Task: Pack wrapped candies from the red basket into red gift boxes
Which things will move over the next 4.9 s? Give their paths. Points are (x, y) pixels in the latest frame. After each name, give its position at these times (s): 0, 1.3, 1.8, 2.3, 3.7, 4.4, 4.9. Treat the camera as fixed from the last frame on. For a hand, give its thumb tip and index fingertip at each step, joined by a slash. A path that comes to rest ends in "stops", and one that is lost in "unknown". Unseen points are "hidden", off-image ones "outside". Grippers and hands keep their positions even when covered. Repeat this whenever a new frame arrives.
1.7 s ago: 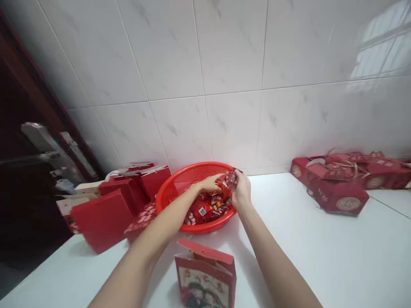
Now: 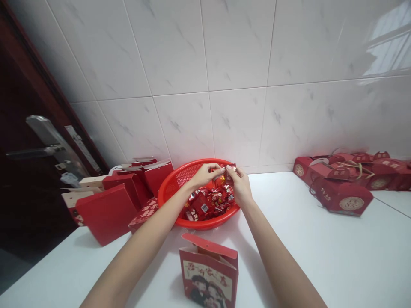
handful of wrapped candies: (225, 175) (229, 172) (230, 172) (229, 172) (227, 173) (220, 176) (216, 177)
left hand: (229, 171)/(222, 175) (211, 191)/(207, 191) (221, 197)/(227, 191) unknown
right hand: (227, 165)/(228, 169) (230, 166)/(235, 167) (231, 165)/(235, 168) (232, 164)/(235, 168) (230, 164)/(225, 162) (225, 162)/(222, 167) (220, 162)/(217, 171)

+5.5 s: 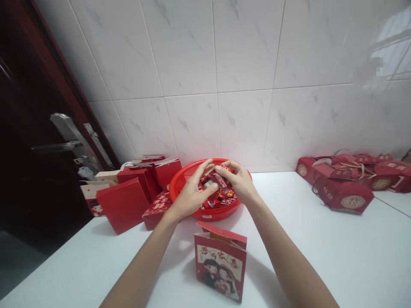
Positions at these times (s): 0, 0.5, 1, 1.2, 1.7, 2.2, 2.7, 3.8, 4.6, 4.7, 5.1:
red gift box with a cartoon couple: (220, 263) (220, 263) (220, 263) (220, 263) (220, 263) (220, 263) (220, 263) (222, 255) (229, 256) (229, 256) (230, 259)
handful of wrapped candies: (216, 178) (229, 176) (230, 179) (230, 179) (219, 180) (222, 180) (234, 168) (243, 193) (230, 224) (230, 238) (231, 241)
left hand: (217, 183)/(214, 160) (203, 232)/(207, 233) (205, 254)/(204, 256) (206, 253)/(215, 246) (217, 182)/(216, 173) (216, 186)/(215, 184) (201, 244)/(206, 245) (230, 220)/(231, 224) (227, 252)/(225, 229) (228, 252)/(227, 227) (224, 254)/(225, 233)
right hand: (216, 166)/(219, 171) (226, 162)/(232, 167) (225, 164)/(233, 171) (226, 165)/(234, 172) (221, 165)/(226, 173) (221, 167)/(225, 174) (237, 154)/(243, 162) (240, 187)/(246, 189) (230, 222)/(230, 230) (230, 219)/(232, 228) (224, 232)/(225, 235)

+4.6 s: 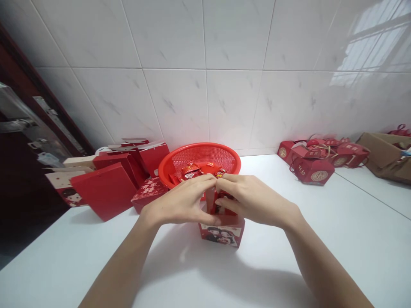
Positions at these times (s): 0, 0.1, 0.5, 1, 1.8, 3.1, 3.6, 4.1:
red gift box with a cartoon couple: (222, 225) (222, 225) (223, 226) (233, 241) (228, 225) (230, 220) (227, 218) (226, 217)
handful of wrapped candies: (222, 198) (223, 210) (224, 212) (232, 227) (227, 222) hidden hidden hidden
left hand: (221, 221)/(218, 203) (222, 221)/(220, 202) (219, 223)/(218, 206) (236, 248)/(231, 226) (230, 225)/(227, 205) (213, 201)/(210, 203) (211, 199)/(211, 201) (213, 198)/(215, 200)
right hand: (223, 196)/(224, 202) (223, 194)/(226, 201) (218, 205)/(219, 208) (235, 235)/(232, 239) (243, 214)/(238, 202) unknown

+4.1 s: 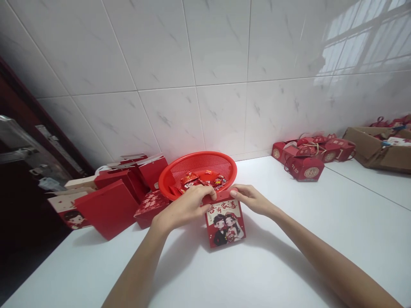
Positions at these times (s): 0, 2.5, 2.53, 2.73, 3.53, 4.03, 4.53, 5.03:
red gift box with a cartoon couple: (225, 220) (334, 182) stops
plain red gift box: (108, 210) (108, 210) (108, 210) (108, 210) (111, 215) (143, 237) (218, 227) (219, 227)
left hand: (213, 204)/(215, 205) (204, 204)/(208, 196) (203, 203)/(207, 196) (179, 193)/(183, 183) (102, 203)/(110, 188) (136, 216)/(157, 194) (222, 203)/(231, 203) (224, 200)/(230, 189)

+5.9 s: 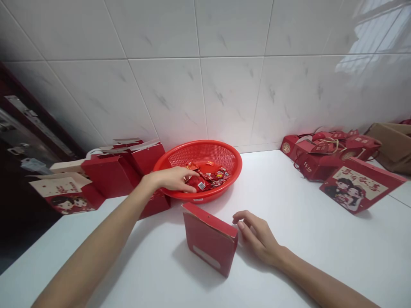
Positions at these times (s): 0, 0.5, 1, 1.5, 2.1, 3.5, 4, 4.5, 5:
left hand: (195, 191)/(200, 177) (205, 176)/(201, 175) (201, 173)/(208, 171) (201, 183)/(205, 177) (206, 180)/(214, 173) (216, 160)/(216, 147) (214, 159)/(212, 148) (208, 158)/(209, 152) (197, 178)/(199, 170)
right hand: (240, 221)/(234, 224) (235, 221)/(231, 226) (234, 219)/(231, 226) (235, 219)/(231, 225) (234, 223)/(230, 228) (214, 148)/(218, 155) (213, 149)/(219, 152) (219, 143)/(217, 148) (220, 144)/(218, 149)

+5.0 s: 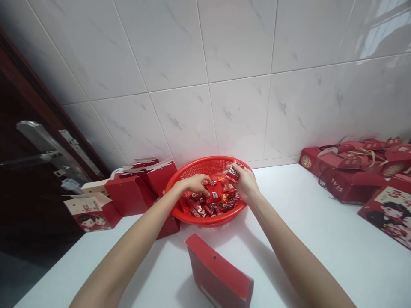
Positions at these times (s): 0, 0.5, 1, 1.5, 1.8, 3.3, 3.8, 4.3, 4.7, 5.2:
left hand: (208, 197)/(211, 187) (201, 187)/(199, 188) (199, 201)/(200, 194) (208, 190)/(204, 193) (216, 182)/(210, 185) (222, 172)/(221, 183) (204, 190)/(209, 190) (205, 195)/(210, 185) (212, 191)/(206, 192) (204, 216)/(205, 204)

